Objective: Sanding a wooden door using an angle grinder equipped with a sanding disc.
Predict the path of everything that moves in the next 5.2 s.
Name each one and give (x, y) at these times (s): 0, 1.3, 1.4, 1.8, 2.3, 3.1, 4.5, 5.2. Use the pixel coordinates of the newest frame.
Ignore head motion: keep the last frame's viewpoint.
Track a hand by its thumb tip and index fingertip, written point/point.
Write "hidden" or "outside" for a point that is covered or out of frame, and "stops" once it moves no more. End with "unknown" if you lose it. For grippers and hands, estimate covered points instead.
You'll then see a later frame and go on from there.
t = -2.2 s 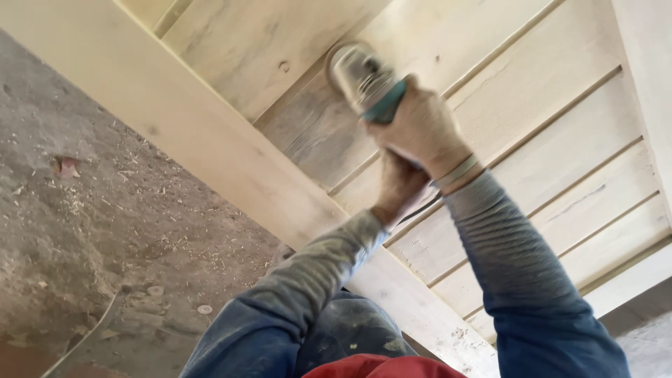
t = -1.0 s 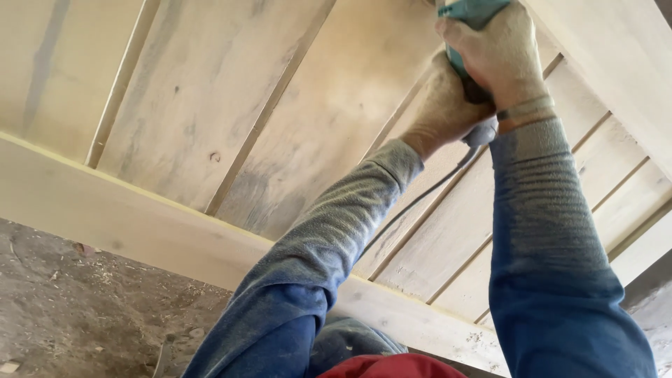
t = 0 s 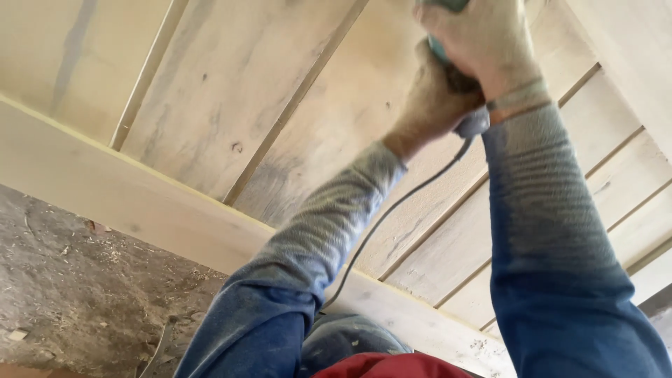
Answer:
teal corded angle grinder: (447, 29) (497, 75) (498, 80) (400, 147) (406, 174) (509, 98) (428, 144) (338, 248)
left hand: (496, 90)/(445, 43) (538, 121)/(493, 68) (535, 137)/(493, 87) (473, 221)/(446, 187) (460, 216)/(449, 207) (522, 172)/(491, 127) (463, 218)/(428, 178) (414, 284)/(379, 252)

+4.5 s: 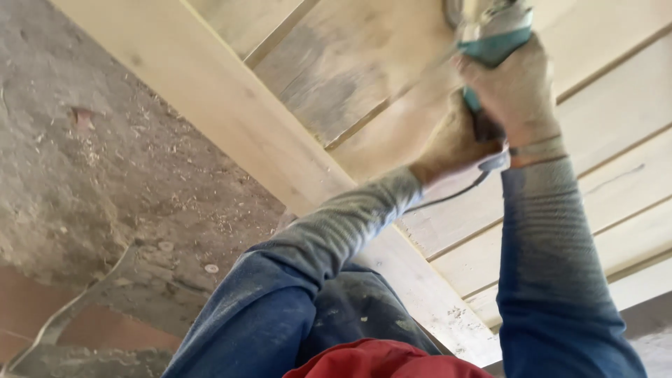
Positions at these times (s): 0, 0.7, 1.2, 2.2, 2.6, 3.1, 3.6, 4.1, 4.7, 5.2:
teal corded angle grinder: (494, 46) (357, 152) (430, 121) (500, 289) outside outside outside outside (401, 197) (382, 187)
left hand: (502, 146)/(474, 98) (429, 207)/(396, 172) (484, 191)/(446, 145) (471, 339)/(476, 280) outside outside outside outside (464, 253)/(409, 209) (445, 236)/(392, 197)
right hand: (457, 63)/(489, 45) (346, 173)/(375, 138) (408, 146)/(447, 113) (491, 288)/(500, 273) outside/(481, 371) outside outside outside (385, 218)/(419, 186) (366, 205)/(395, 172)

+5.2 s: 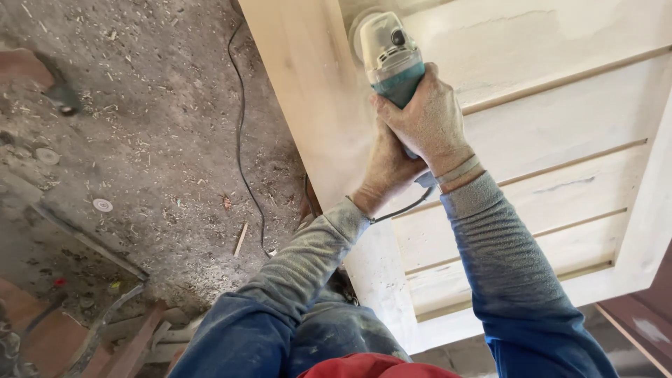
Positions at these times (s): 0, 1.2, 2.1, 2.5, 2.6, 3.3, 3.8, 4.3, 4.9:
teal corded angle grinder: (399, 84) (516, 141) (502, 104) (418, 137) (425, 139) (472, 102) (487, 87) (562, 72) (424, 70)
left hand: (447, 158)/(403, 102) (542, 207)/(505, 154) (528, 179)/(498, 127) (476, 191)/(460, 165) (482, 190)/(469, 167) (510, 175)/(482, 129) (524, 145)/(500, 119) (567, 124)/(547, 73) (481, 145)/(437, 99)
right hand: (373, 99)/(415, 76) (488, 149)/(523, 134) (475, 114)/(509, 95) (408, 151)/(441, 123) (416, 153)/(449, 125) (448, 111)/(485, 89) (460, 104)/(497, 78) (555, 39)/(577, 32) (407, 86)/(445, 60)

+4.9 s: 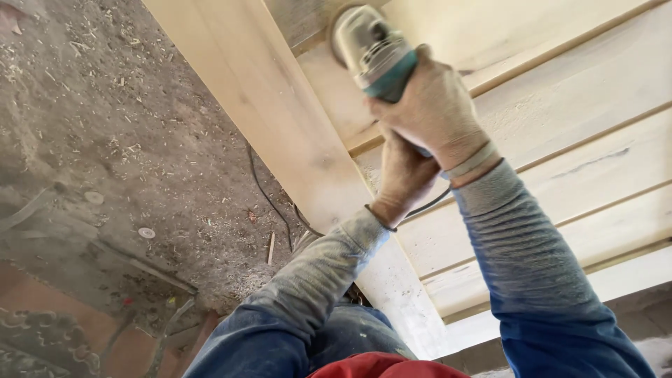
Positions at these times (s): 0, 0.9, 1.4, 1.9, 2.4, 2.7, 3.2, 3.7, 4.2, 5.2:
teal corded angle grinder: (390, 79) (559, 18) (604, 9) outside outside outside (533, 16) outside outside (630, 24)
left hand: (465, 150)/(412, 106) outside outside outside outside outside outside outside outside outside
right hand: (374, 99)/(413, 63) (520, 18)/outside outside (667, 30)/outside outside outside (518, 25)/(558, 5) outside outside unknown

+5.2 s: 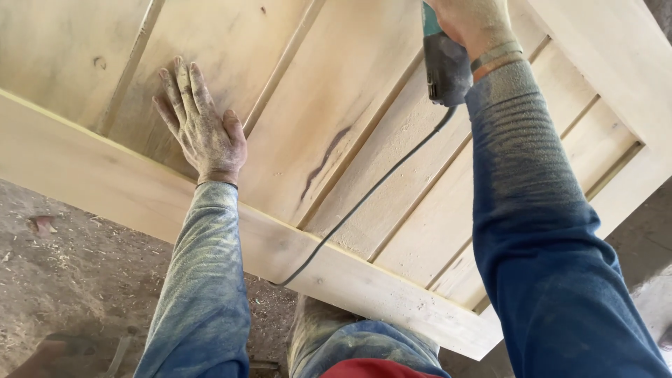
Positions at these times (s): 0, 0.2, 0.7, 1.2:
teal corded angle grinder: (437, 35) (456, 32) (434, 77) (420, 59)

